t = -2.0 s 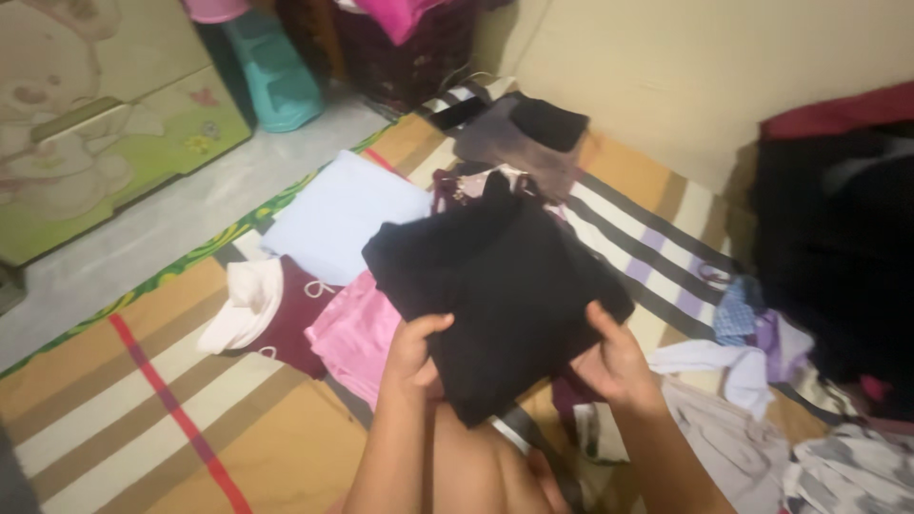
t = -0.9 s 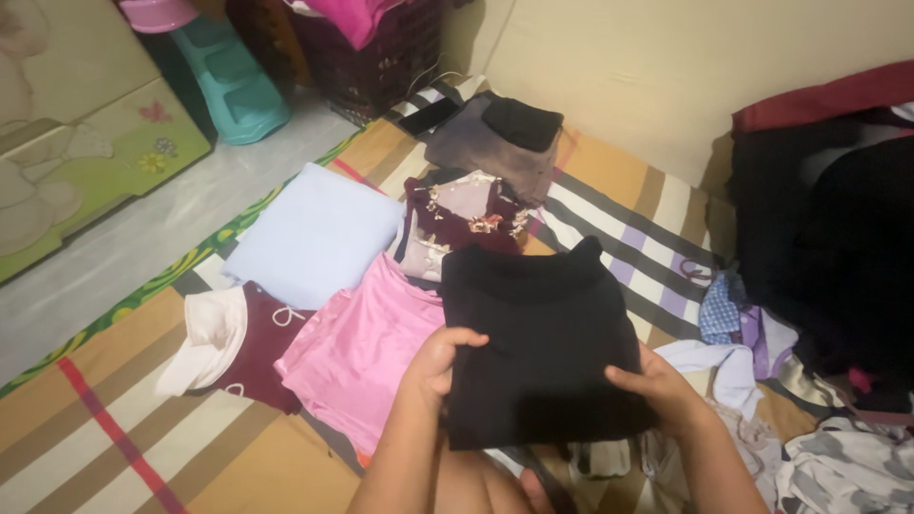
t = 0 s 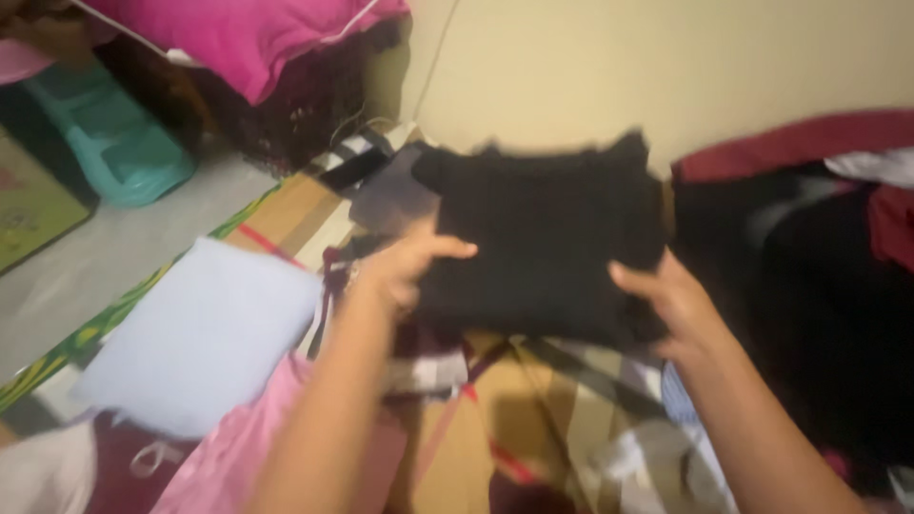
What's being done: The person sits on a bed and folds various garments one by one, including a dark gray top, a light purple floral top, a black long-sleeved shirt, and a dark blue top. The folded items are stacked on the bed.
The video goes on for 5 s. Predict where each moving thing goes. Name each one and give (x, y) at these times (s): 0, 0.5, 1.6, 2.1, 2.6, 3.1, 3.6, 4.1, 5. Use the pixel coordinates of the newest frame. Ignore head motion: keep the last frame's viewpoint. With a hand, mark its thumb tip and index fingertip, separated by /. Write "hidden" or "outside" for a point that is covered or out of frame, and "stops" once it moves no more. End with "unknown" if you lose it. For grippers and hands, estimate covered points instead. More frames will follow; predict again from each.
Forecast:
folded black top: (540, 240) (438, 169) (427, 206) stops
left hand: (463, 255)/(477, 229) (404, 191)/(392, 166) (586, 373)/(624, 330) outside/(824, 488) outside outside/(851, 453) outside/(832, 447) (883, 488)/outside (787, 372)/(737, 363)
right hand: (612, 275)/(613, 224) (457, 220)/(482, 194) outside outside outside outside (782, 375)/outside outside outside

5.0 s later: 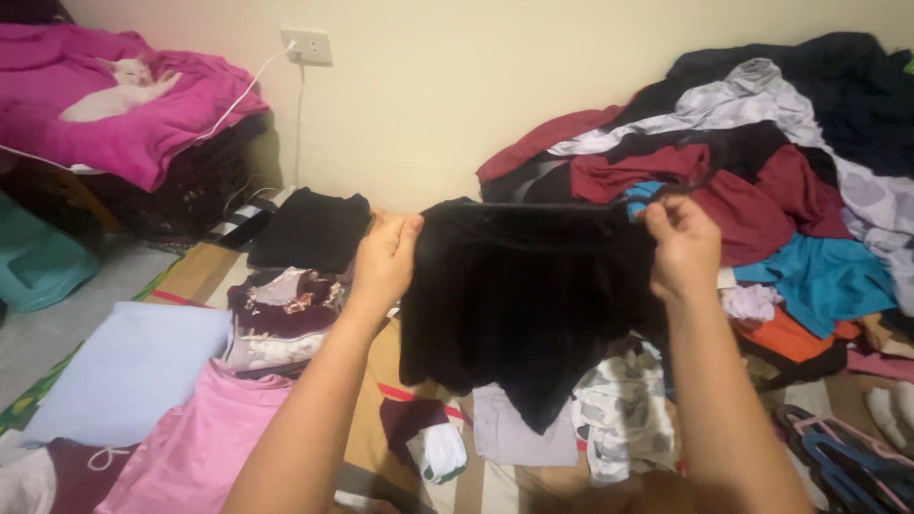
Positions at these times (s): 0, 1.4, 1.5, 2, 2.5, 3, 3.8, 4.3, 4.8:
black shirt with white tag: (521, 307) (550, 382) (556, 388) (573, 392) (576, 396) (557, 366) (506, 292) (472, 317) (472, 314)
black plastic hanger: (600, 210) (791, 257) (854, 307) outside outside outside (705, 468) stops
left hand: (417, 220)/(418, 230) (507, 334)/(512, 338) (518, 338)/(523, 340) (552, 346)/(559, 354) (546, 346)/(550, 352) (540, 333)/(516, 294) (308, 278)/(313, 260) (239, 278)/(236, 262) (240, 274)/(252, 276)
right hand: (651, 207)/(651, 202) (805, 315)/(786, 309) (910, 362)/(889, 360) outside (893, 503)/outside (535, 301)/(521, 284) (712, 175)/(712, 168) (686, 226)/(681, 225) (688, 234)/(707, 243)

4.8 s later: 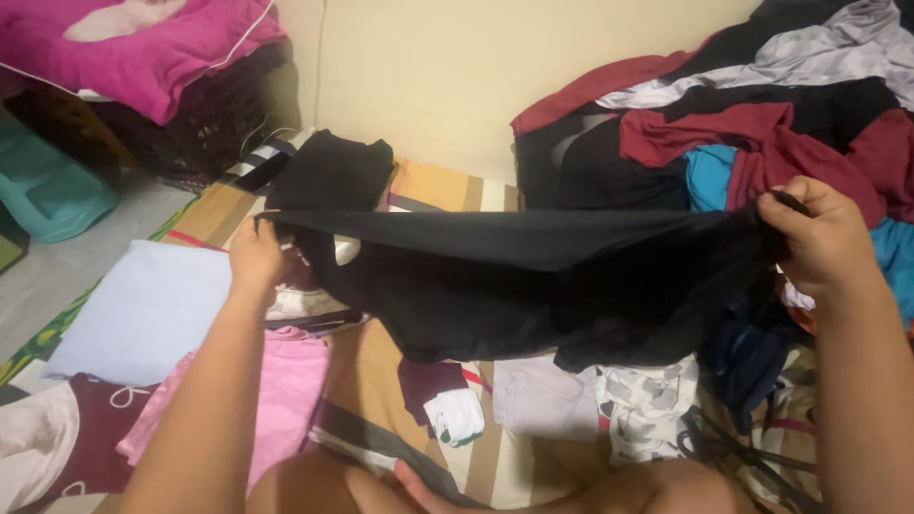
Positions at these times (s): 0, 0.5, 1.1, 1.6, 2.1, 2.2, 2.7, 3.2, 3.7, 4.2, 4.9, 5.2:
black shirt with white tag: (521, 278) (505, 302) (476, 317) (486, 286) (515, 277) (526, 282) (494, 362) (483, 183) (483, 359) (490, 358) (482, 362) (480, 367)
left hand: (266, 216)/(278, 218) (242, 213)/(255, 201) (222, 173)/(241, 168) (199, 151)/(202, 147) (191, 200)/(177, 177) (166, 215)/(155, 188) (292, 292)/(287, 270) (208, 144)/(207, 131) (323, 402)/(311, 391) (304, 390)/(303, 378) (401, 338)/(374, 314) (356, 328)/(356, 321)
right hand: (765, 203)/(788, 215) (722, 248)/(714, 247) (701, 294)/(684, 274) (740, 261)/(746, 244) (817, 241)/(829, 227) (850, 241)/(852, 227) (684, 270)/(696, 266) (741, 157)/(731, 163) (638, 383)/(646, 382) (671, 396)/(673, 394) (543, 307)/(558, 292) (574, 290)/(576, 291)

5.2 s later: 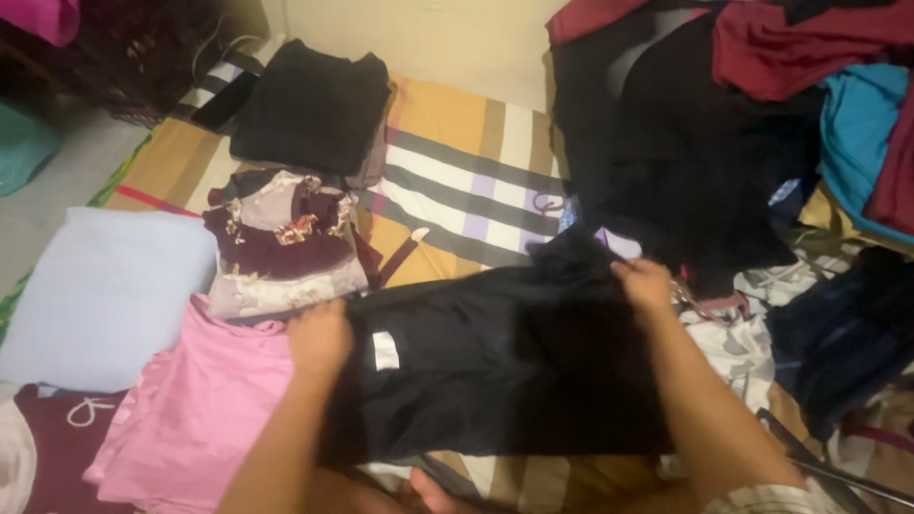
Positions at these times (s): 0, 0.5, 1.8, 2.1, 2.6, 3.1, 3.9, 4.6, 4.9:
black shirt with white tag: (493, 364) (502, 384) (576, 392) (583, 398) (695, 407) (621, 400) (454, 397) (231, 218) (249, 219)
left hand: (338, 319)/(337, 309) (302, 392)/(314, 387) (487, 381)/(475, 356) (458, 400)/(442, 373) (670, 395)/(645, 332) (579, 371)/(590, 376) (444, 392)/(473, 362) (268, 275)/(281, 214) (284, 311)/(290, 239)
right hand: (611, 266)/(613, 265) (687, 369)/(682, 358) (533, 398)/(537, 342) (532, 403)/(566, 356) (606, 398)/(588, 378) (602, 405)/(584, 388) (538, 317)/(450, 350) (312, 234)/(347, 184) (332, 262)/(337, 213)

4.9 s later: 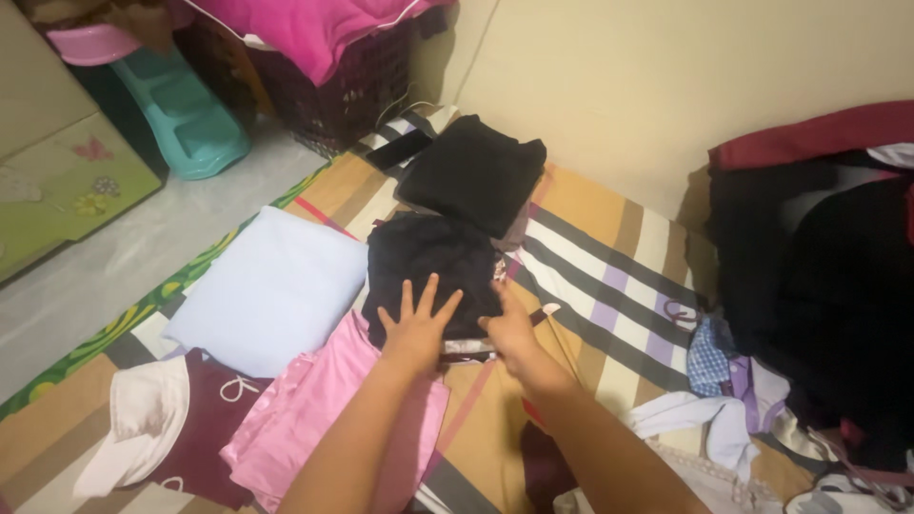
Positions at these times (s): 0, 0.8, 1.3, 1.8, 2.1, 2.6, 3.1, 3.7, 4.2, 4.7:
black shirt with white tag: (431, 271) (441, 284) (457, 302) stops
left hand: (434, 360)/(458, 297) (494, 344)/(472, 287) (599, 375)/(622, 322) (804, 461)/(849, 399) outside outside outside/(902, 409) outside outside outside
right hand: (480, 325)/(492, 281) (532, 364)/(540, 334) outside outside outside outside outside outside outside outside

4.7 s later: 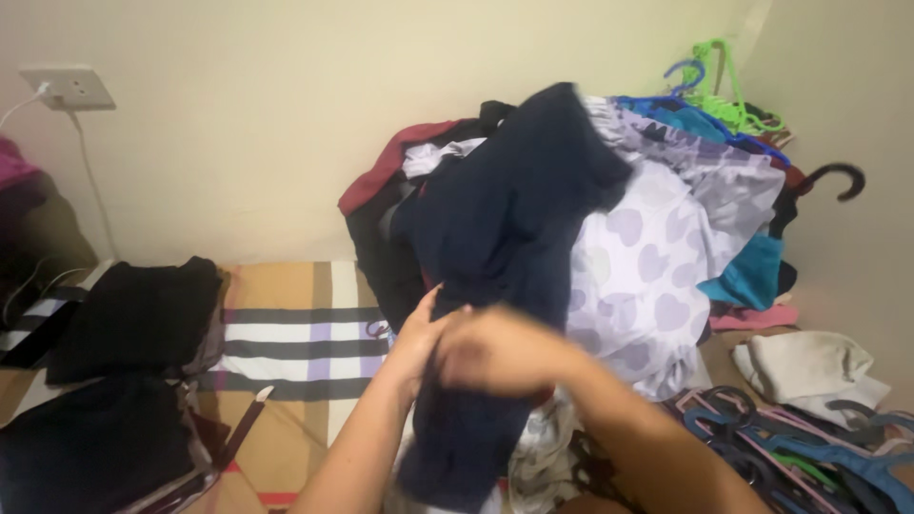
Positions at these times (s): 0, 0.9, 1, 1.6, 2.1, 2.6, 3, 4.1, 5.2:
dark blue top: (500, 257) (435, 344) (419, 382) (343, 371) (401, 396) (373, 442) (434, 438) (438, 370) (385, 328)
black plastic hanger: hidden hidden hidden (347, 304) (382, 301) (548, 196) (737, 428) (589, 508) (589, 508)
left hand: (447, 306)/(454, 291) (265, 308)/(340, 292) (275, 298)/(328, 291) (263, 284)/(216, 276) (270, 308)/(279, 298) (321, 321)/(324, 308) (485, 360)/(493, 349) (377, 387)/(375, 369) outside
right hand: (461, 375)/(452, 365) (464, 304)/(450, 287) (459, 314)/(457, 317) (407, 266)/(399, 256) (431, 233)/(428, 223) (605, 212)/(591, 207) (816, 340)/(836, 334) (399, 232)/(388, 231) (583, 142)/(592, 152)

